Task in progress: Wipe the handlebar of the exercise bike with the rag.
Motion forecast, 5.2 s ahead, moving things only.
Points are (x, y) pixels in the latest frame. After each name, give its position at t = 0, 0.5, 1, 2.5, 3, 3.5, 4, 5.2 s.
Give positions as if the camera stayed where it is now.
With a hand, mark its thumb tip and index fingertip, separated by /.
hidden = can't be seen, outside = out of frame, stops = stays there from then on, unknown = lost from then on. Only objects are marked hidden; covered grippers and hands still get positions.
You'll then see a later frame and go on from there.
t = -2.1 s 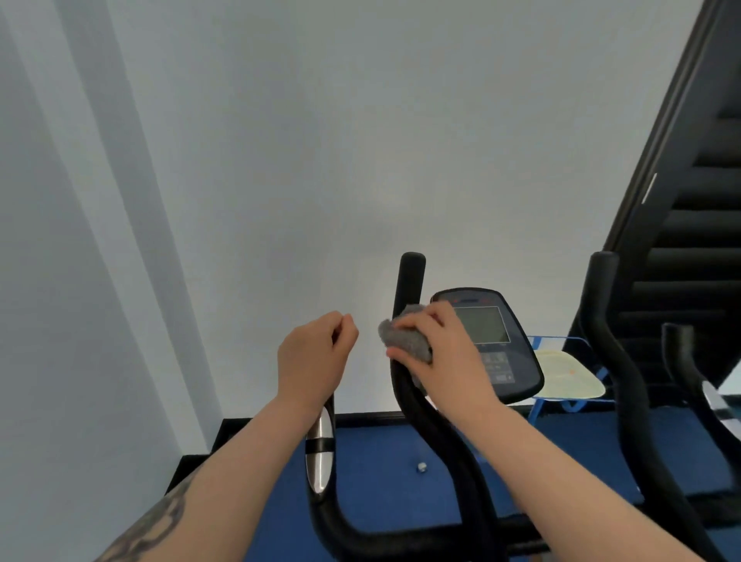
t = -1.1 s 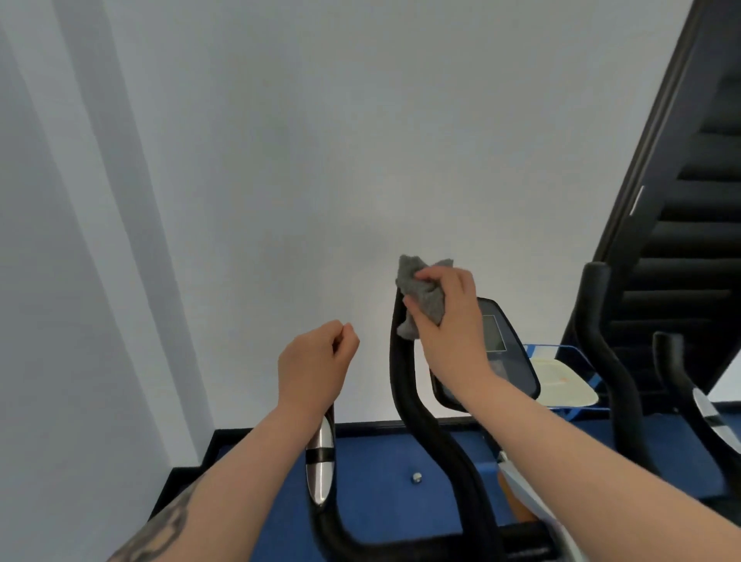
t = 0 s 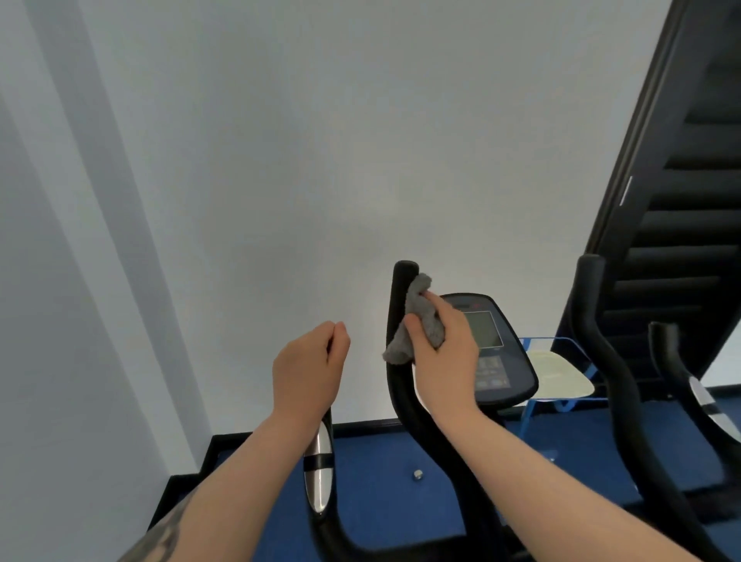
gray rag: (417, 319) (418, 284) (415, 325) (409, 296) (400, 270) (403, 272) (406, 270) (404, 388)
right hand: (411, 313)/(419, 288) (418, 273)/(425, 257) (406, 319)/(406, 317) (393, 297)/(411, 272) (390, 274)/(395, 249) (404, 280)/(403, 244) (394, 274)/(398, 256) (382, 389)/(391, 386)

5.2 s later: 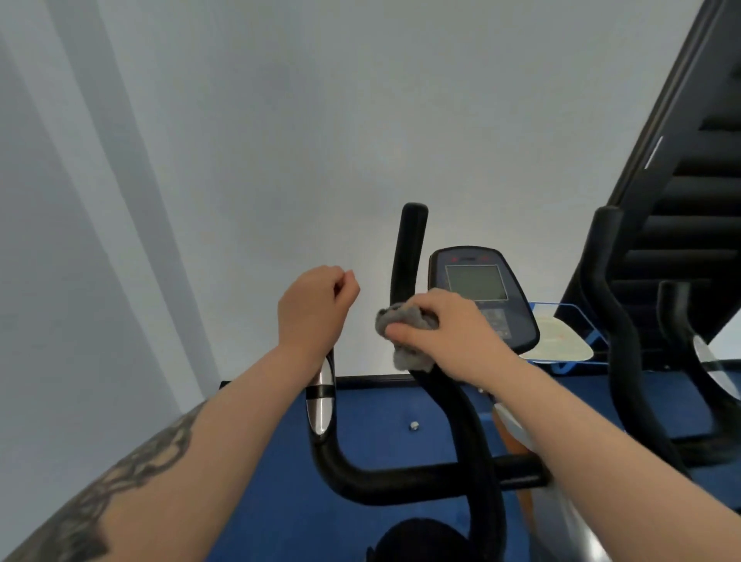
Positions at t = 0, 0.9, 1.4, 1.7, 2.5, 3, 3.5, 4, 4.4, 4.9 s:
gray rag: (405, 328) (427, 366) (448, 378) (463, 383) (496, 450) (482, 436) (508, 538) (532, 492) (490, 515) (484, 505)
left hand: (344, 274)/(334, 303) (412, 415)/(419, 432) (411, 476)/(408, 477) (411, 467)/(395, 492) (399, 472)/(376, 535) (400, 475)/(376, 542) (404, 481)/(381, 545) (397, 474)/(376, 540) (400, 475)/(380, 539) (406, 473)/(389, 534)
right hand: (384, 327)/(393, 326) (420, 381)/(410, 345) (444, 375)/(435, 361) (460, 381)/(451, 369) (476, 478)/(467, 424) (468, 456)/(461, 413) outside/(480, 503) (547, 459)/(525, 482) (509, 505)/(478, 475) (512, 497)/(485, 472)

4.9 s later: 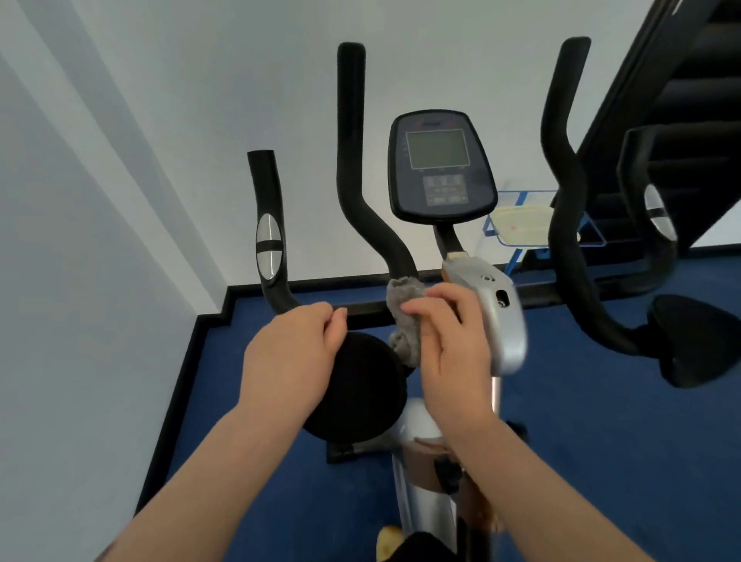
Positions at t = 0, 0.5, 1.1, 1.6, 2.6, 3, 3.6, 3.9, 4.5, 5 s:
gray rag: (405, 321) (417, 319) (412, 311) (409, 319) (371, 242) (343, 179) (330, 142) (328, 137) (332, 162) (363, 133)
left hand: (340, 302)/(323, 343) (345, 302)/(324, 341) (344, 303)/(323, 341) (343, 304)/(323, 342) (355, 311)/(339, 339) (353, 308)/(337, 341) stops
right hand: (427, 313)/(410, 299) (406, 333)/(411, 298) (405, 317)/(411, 289) (398, 330)/(400, 299) (369, 256)/(357, 233) (337, 185)/(329, 164) (323, 144)/(325, 133) (324, 138)/(327, 125) (323, 168)/(322, 155) (362, 124)/(361, 106)

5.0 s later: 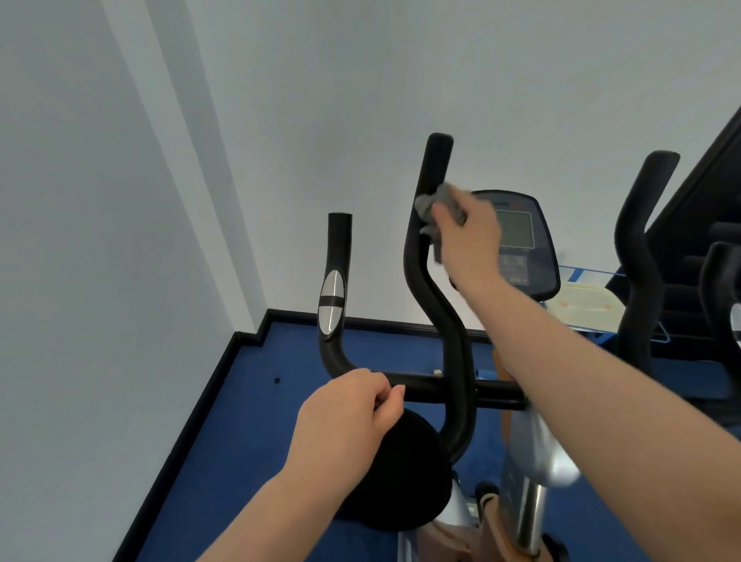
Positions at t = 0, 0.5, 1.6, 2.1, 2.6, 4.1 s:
gray rag: (438, 210) (421, 233) (389, 253) (402, 270) (439, 327) (468, 376)
right hand: (439, 202)/(440, 185) (415, 234)/(412, 244) (380, 250)/(389, 244) (385, 276)/(393, 262) (421, 350)/(422, 333) (448, 385)/(452, 358)

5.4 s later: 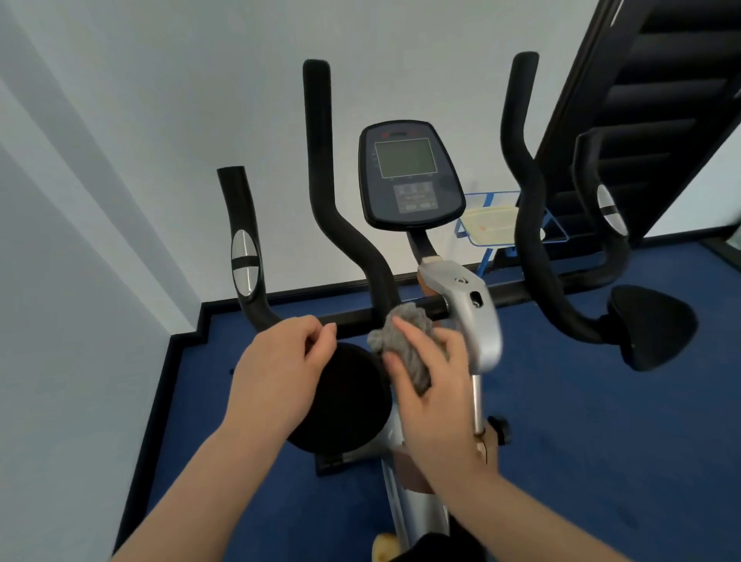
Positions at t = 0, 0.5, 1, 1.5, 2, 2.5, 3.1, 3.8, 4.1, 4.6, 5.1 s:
gray rag: (404, 342) (385, 281) (367, 256) (307, 191) (297, 85) (303, 137) (327, 125) (319, 161) (354, 240) (343, 216) (382, 254)
right hand: (385, 351)/(394, 313) (375, 279)/(378, 256) (354, 260)/(357, 240) (297, 188)/(299, 175) (305, 94)/(294, 74) (298, 146)/(291, 129) (323, 133)/(329, 107) (310, 168)/(304, 158) (351, 257)/(334, 242) (330, 226)/(327, 206) (370, 254)/(372, 235)

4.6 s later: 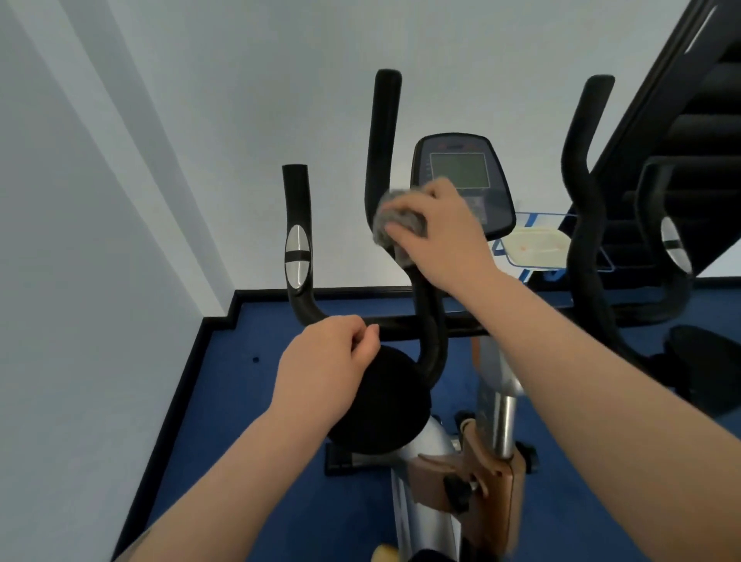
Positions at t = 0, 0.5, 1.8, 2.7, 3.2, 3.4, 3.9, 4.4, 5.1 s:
gray rag: (397, 222) (431, 264) (444, 300) (435, 307) (451, 353) (440, 311) (446, 352) (443, 320) (439, 326)
left hand: (375, 321)/(354, 357) (374, 320)/(355, 358) (373, 323)/(351, 361) (363, 332)/(367, 347) (358, 336)/(372, 346) (359, 334)/(371, 349) stops
right hand: (384, 231)/(383, 211) (420, 262)/(423, 244) (423, 309)/(428, 280) (418, 316)/(419, 285) (429, 354)/(435, 326) (420, 312)/(423, 289) (421, 358)/(427, 331) (428, 318)/(433, 299) (425, 325)/(430, 307)

